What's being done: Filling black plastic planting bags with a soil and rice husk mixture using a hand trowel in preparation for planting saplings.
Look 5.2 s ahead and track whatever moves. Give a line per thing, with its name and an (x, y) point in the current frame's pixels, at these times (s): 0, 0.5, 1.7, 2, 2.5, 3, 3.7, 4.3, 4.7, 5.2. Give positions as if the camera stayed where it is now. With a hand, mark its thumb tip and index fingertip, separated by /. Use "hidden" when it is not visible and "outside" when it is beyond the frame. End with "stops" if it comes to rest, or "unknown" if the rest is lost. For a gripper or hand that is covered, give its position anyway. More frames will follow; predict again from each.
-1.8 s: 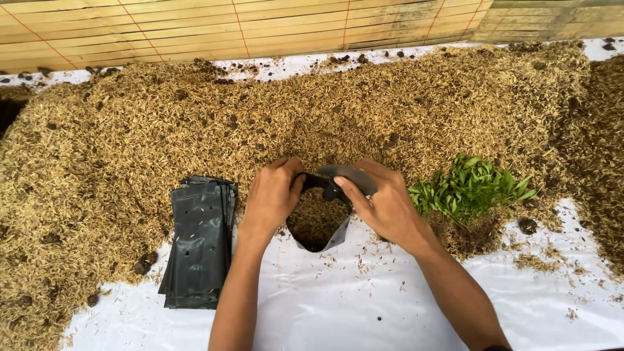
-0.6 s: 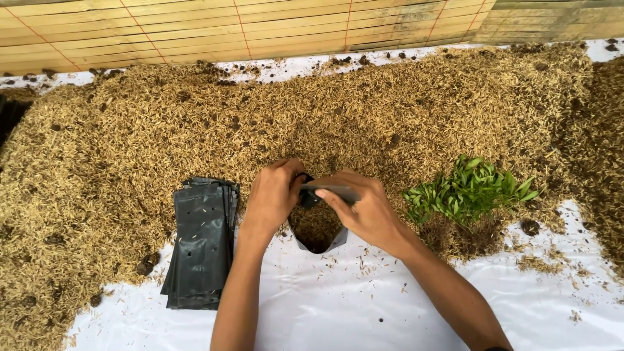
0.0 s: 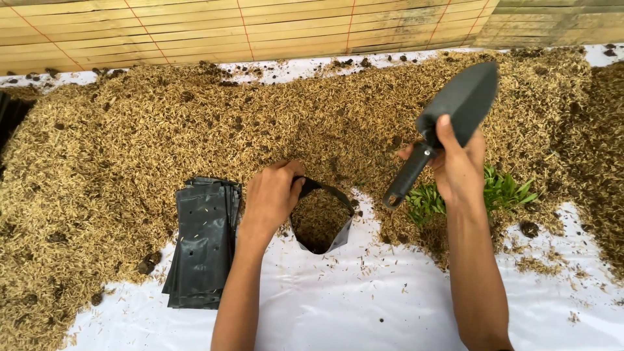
black hand trowel: (444, 122) (372, 149) (362, 170) (355, 181) (385, 186) (377, 208) (398, 166) (396, 218) (349, 163) (349, 164)
left hand: (298, 186)/(300, 183) (299, 185)/(301, 182) (302, 190)/(302, 184) (298, 186)/(299, 179) (296, 189)/(297, 183) (293, 184)/(298, 185) (306, 200)/(301, 193) (296, 186)/(301, 181) stops
right hand: (441, 114)/(440, 109) (382, 186)/(386, 154) (367, 186)/(351, 169) (364, 188)/(355, 175) (399, 198)/(383, 180) (399, 220)/(378, 204) (453, 165)/(404, 147) (431, 238)/(408, 226) (363, 189)/(349, 175) (353, 180)/(345, 173)

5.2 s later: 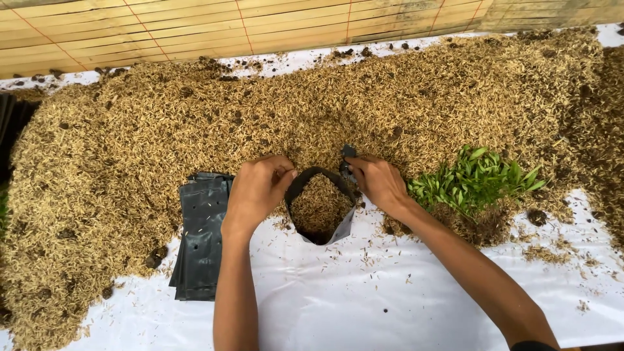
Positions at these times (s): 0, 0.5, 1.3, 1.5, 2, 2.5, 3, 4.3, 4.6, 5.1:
black hand trowel: (349, 155) (365, 148) (368, 181) (371, 182) (379, 167) (353, 146) (346, 139) (363, 133) (358, 136) (361, 139)
left hand: (292, 177)/(295, 174) (301, 186)/(298, 177) (295, 178)/(299, 178) (295, 179)/(298, 180) (290, 189)/(295, 182) (281, 213)/(290, 204) (311, 191)/(315, 182) (315, 196)/(324, 178) (307, 194)/(324, 187) (329, 190)/(325, 186)
right hand: (353, 171)/(346, 165) (374, 162)/(363, 153) (389, 193)/(372, 182) (393, 196)/(378, 183) (437, 168)/(396, 147) (387, 163)/(376, 128) (380, 162)/(370, 128) (366, 152)/(354, 135) (363, 154)/(348, 134) (361, 153)/(348, 133)

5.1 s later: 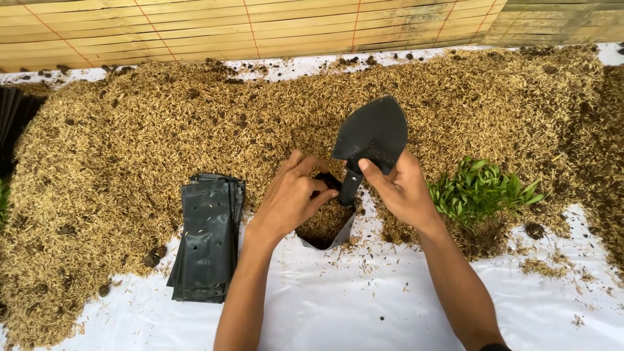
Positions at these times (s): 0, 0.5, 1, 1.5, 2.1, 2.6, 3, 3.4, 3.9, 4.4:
black hand trowel: (367, 146) (366, 153) (368, 152) (370, 151) (354, 159) (360, 161) (365, 153) (370, 146) (348, 150) (340, 159)
open black plastic planting bag: (327, 216) (330, 214) (342, 199) (338, 192) (339, 197) (339, 195) (341, 193) (340, 193) (335, 196) (335, 201)
left hand: (333, 195)/(329, 191) (332, 182)/(347, 173) (313, 200)/(311, 170) (304, 197)/(312, 170) (306, 195)/(319, 174) (320, 190)/(333, 176) (319, 192)/(324, 184) (316, 185)/(319, 175) (304, 179)/(314, 172) (303, 177)/(316, 169)
right hand: (366, 160)/(355, 140) (368, 166)/(357, 150) (371, 168)/(365, 163) (372, 162)/(364, 156) (356, 172)/(343, 165) (367, 179)/(359, 174) (371, 169)/(364, 166) (375, 158)/(366, 157) (351, 163)/(346, 152) (342, 182)/(338, 175)

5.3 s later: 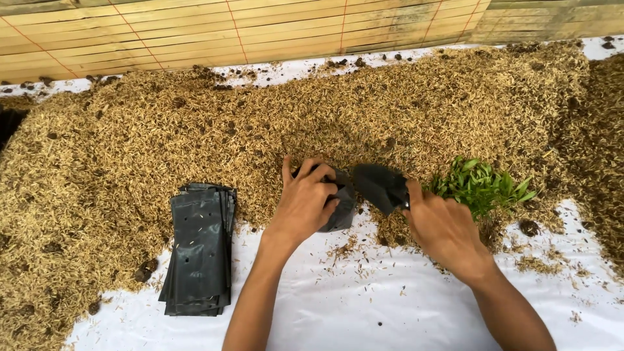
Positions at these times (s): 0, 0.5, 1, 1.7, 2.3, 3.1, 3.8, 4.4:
black hand trowel: (386, 191) (367, 177) (360, 160) (382, 161) (375, 193) (404, 138) (371, 141) (353, 162)
left hand: (335, 205)/(336, 198) (328, 218)/(327, 210) (307, 237)/(314, 205) (320, 237)/(320, 152) (292, 180)/(298, 177) (325, 205)/(327, 196) (305, 185)/(318, 178) (303, 196)/(307, 175)
right hand: (417, 214)/(414, 190) (392, 206)/(379, 188) (369, 188)/(362, 171) (401, 178)/(388, 162) (401, 203)/(381, 189) (428, 159)/(435, 112) (338, 172)/(341, 157) (342, 178)/(337, 162)

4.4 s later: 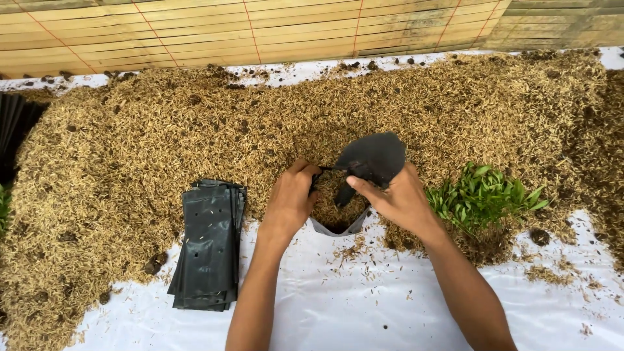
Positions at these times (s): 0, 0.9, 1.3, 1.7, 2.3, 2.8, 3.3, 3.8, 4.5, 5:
black hand trowel: (367, 164) (361, 184) (363, 172) (373, 162) (350, 182) (352, 174) (410, 144) (387, 134) (377, 118) (462, 95)
left hand: (314, 196)/(318, 175) (307, 188)/(320, 172) (316, 189)/(323, 171) (313, 187)/(317, 169) (308, 178)/(311, 171) stops
right hand: (355, 179)/(350, 163) (348, 197)/(340, 179) (363, 191)/(359, 177) (365, 174)/(363, 160) (340, 186)/(332, 176) (348, 190)/(340, 178) (425, 171)/(427, 155) (409, 150)/(408, 140) (403, 138)/(399, 121) (488, 118)/(489, 93)

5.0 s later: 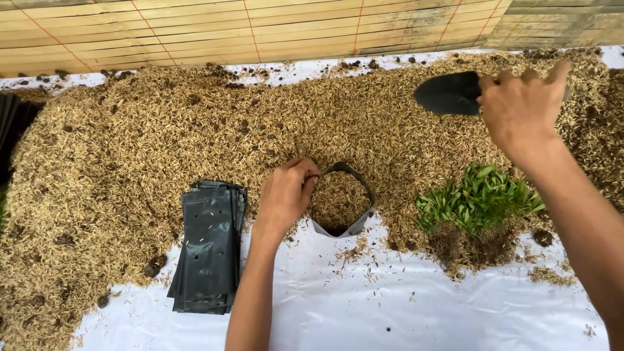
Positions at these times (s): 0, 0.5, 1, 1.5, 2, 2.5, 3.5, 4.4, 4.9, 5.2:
black hand trowel: (466, 94) (418, 121) (383, 132) (382, 134) (400, 151) (373, 169) (421, 109) (378, 132) (372, 137) (384, 131)
left hand: (308, 181)/(316, 177) (310, 183)/(316, 181) (312, 182)/(316, 178) (310, 177)/(312, 172) (315, 182)/(325, 170) (318, 176)/(324, 165) (318, 188)/(319, 184) (316, 188)/(319, 181) (316, 186)/(321, 178) (307, 181)/(317, 174)
right hand: (492, 117)/(493, 92) (437, 123)/(459, 132) (397, 139)/(400, 133) (397, 143)/(398, 138) (414, 162)/(411, 150) (404, 177)/(407, 175) (447, 107)/(435, 106) (388, 128)/(397, 133) (378, 138)/(386, 139) (392, 134)/(399, 131)

